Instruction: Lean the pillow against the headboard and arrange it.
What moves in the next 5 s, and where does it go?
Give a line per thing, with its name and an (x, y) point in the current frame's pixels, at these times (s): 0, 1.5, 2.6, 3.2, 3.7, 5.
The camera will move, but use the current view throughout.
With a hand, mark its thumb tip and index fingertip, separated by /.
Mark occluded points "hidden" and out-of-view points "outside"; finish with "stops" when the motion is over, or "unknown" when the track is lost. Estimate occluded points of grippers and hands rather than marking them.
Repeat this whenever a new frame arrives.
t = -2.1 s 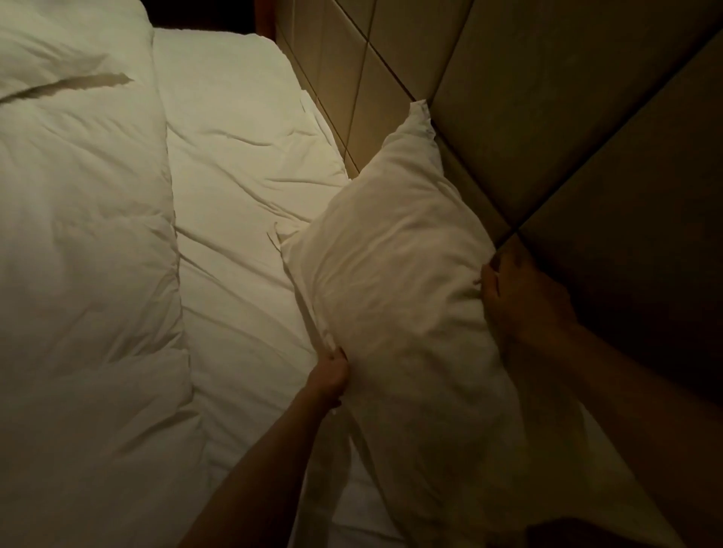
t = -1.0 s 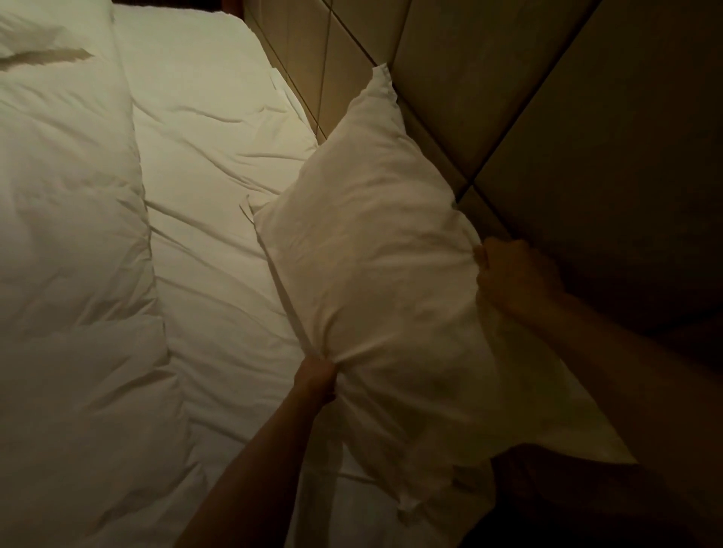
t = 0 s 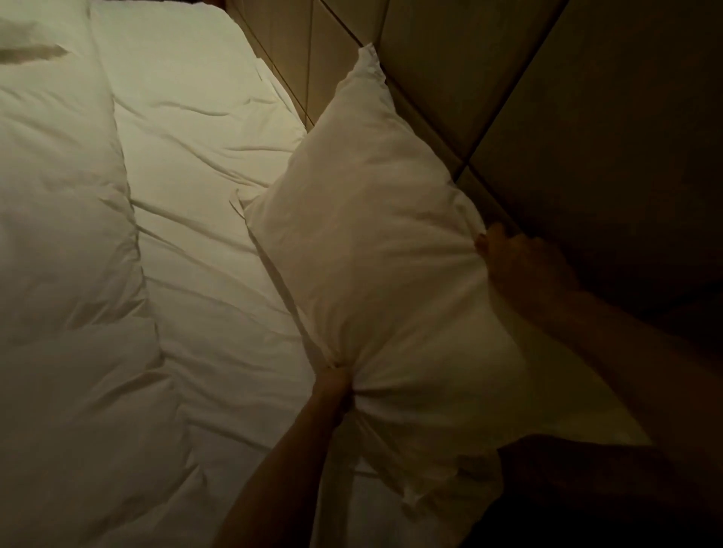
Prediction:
white pillow: (390, 296) (395, 293) (415, 300) (396, 308) (378, 287) (384, 292)
left hand: (366, 366)/(359, 370) (397, 443)/(390, 441) (379, 480)/(367, 468) (335, 379)/(322, 400) (302, 292)/(310, 315) (323, 294)/(327, 314)
right hand: (480, 241)/(494, 247) (536, 318)/(562, 312) (584, 324)/(607, 327) (520, 270)/(538, 270) (430, 200)/(449, 200) (440, 205)/(451, 203)

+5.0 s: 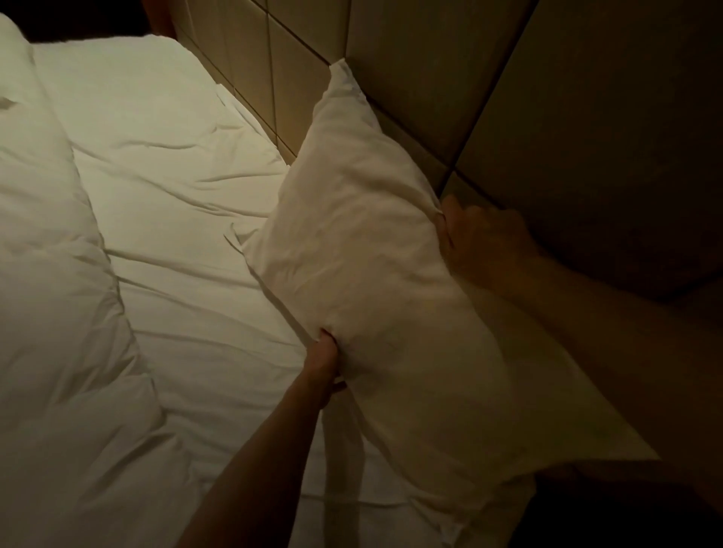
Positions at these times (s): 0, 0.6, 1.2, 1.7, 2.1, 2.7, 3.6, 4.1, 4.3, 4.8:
white pillow: (390, 311) (404, 322) (445, 329) (447, 316) (443, 322) (449, 337) (451, 331) (477, 336) stops
left hand: (326, 321)/(332, 339) (334, 326)/(326, 337) (384, 205)/(418, 149) (404, 189)/(410, 177) (380, 184)/(399, 160) (381, 203)/(393, 135) (387, 210)/(380, 149) (375, 82)/(351, 96) outside unknown
right hand: (437, 216)/(446, 213) (485, 225)/(499, 223) (544, 299)/(570, 299) (558, 286)/(575, 289) (556, 282)/(576, 282) (578, 284)/(595, 290) (583, 306)/(591, 316) (638, 140)/(647, 170) outside unknown

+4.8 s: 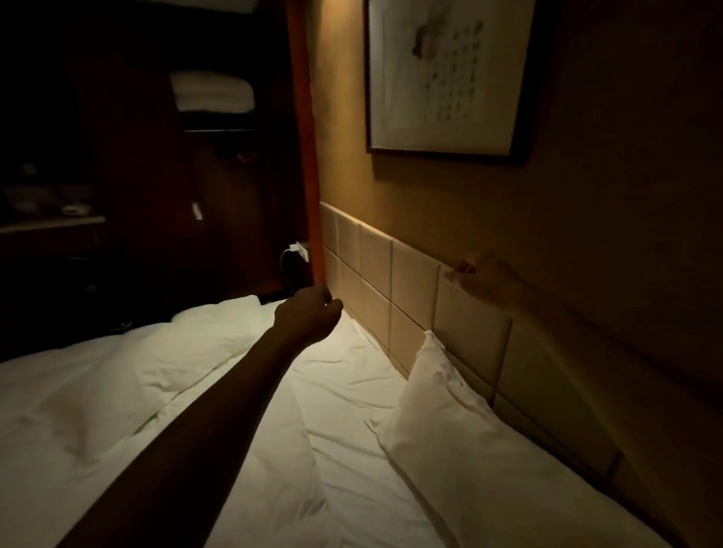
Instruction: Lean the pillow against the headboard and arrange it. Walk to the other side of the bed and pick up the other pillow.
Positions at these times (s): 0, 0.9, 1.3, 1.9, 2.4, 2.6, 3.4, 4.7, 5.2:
left hand: (337, 298)/(331, 301) outside unknown
right hand: (446, 273)/(455, 281) (73, 367)/(94, 363) unknown

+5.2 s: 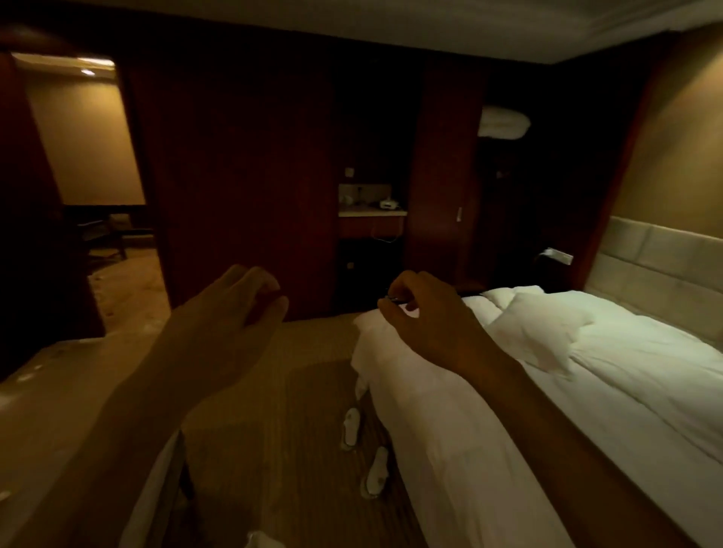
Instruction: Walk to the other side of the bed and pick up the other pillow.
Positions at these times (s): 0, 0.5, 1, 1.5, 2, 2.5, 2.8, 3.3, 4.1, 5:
left hand: (284, 296)/(283, 287) (345, 252)/(343, 246) (349, 211)/(345, 211) (330, 195)/(328, 193) (328, 185)/(326, 183) (347, 180)/(345, 180) (352, 181)/(351, 180) (362, 179)/(363, 179) (375, 179)/(377, 179) (408, 178)/(412, 178)
right hand: (380, 301)/(391, 301) (396, 256)/(402, 257) (390, 223)/(395, 217) (360, 202)/(364, 199) (353, 190)/(357, 188) (368, 187)/(370, 185) (371, 187)/(374, 185) (378, 184)/(382, 183) (388, 188)/(393, 186) (418, 183)/(423, 183)

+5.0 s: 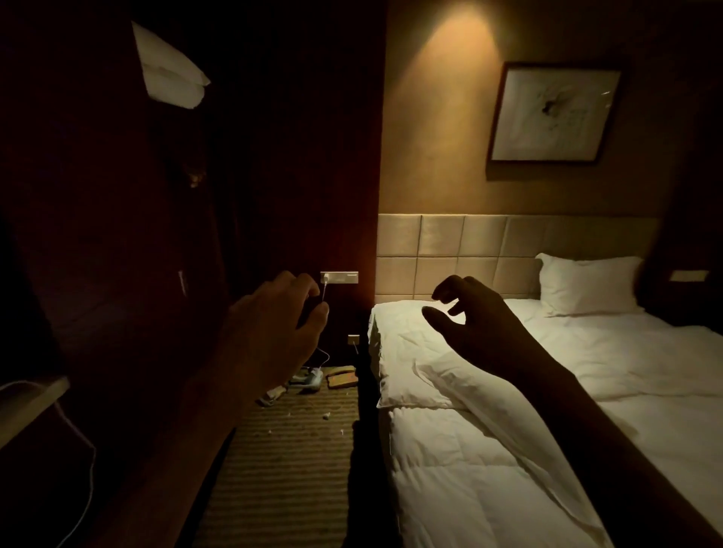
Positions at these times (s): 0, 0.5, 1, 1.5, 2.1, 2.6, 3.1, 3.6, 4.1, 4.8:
left hand: (327, 300)/(320, 287) (286, 265)/(285, 259) (334, 249)/(334, 241) (404, 224)/(404, 217) (443, 224)/(448, 219) (444, 213)/(453, 211) (464, 221)/(471, 219) (516, 236)/(520, 234) (534, 266)/(537, 264) (525, 318)/(525, 317)
right hand: (425, 309)/(434, 293) (352, 279)/(369, 270) (387, 261)/(401, 255) (448, 237)/(461, 233) (480, 238)/(493, 235) (474, 226)/(487, 224) (493, 233)/(504, 232) (551, 256)/(560, 257) (571, 285)/(580, 288) (567, 352)/(573, 357)

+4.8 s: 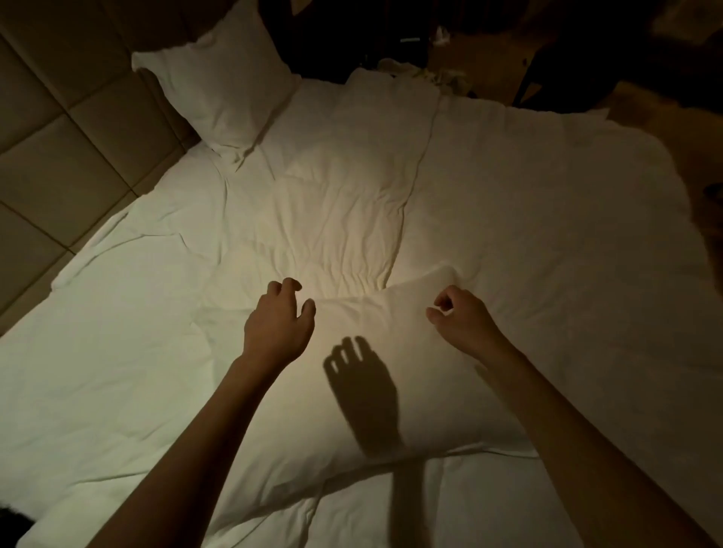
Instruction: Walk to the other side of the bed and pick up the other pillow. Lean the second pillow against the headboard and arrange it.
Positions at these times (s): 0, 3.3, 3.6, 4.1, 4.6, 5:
white pillow: (350, 390) (361, 382) (351, 314) (217, 249) outside outside
left hand: (308, 299)/(299, 287) (339, 301)/(327, 315) (261, 269)/(265, 281) outside/(52, 259) outside outside
right hand: (426, 309)/(435, 305) (452, 393)/(448, 411) (457, 299)/(451, 333) (329, 87)/(357, 163) outside/(32, 81) outside

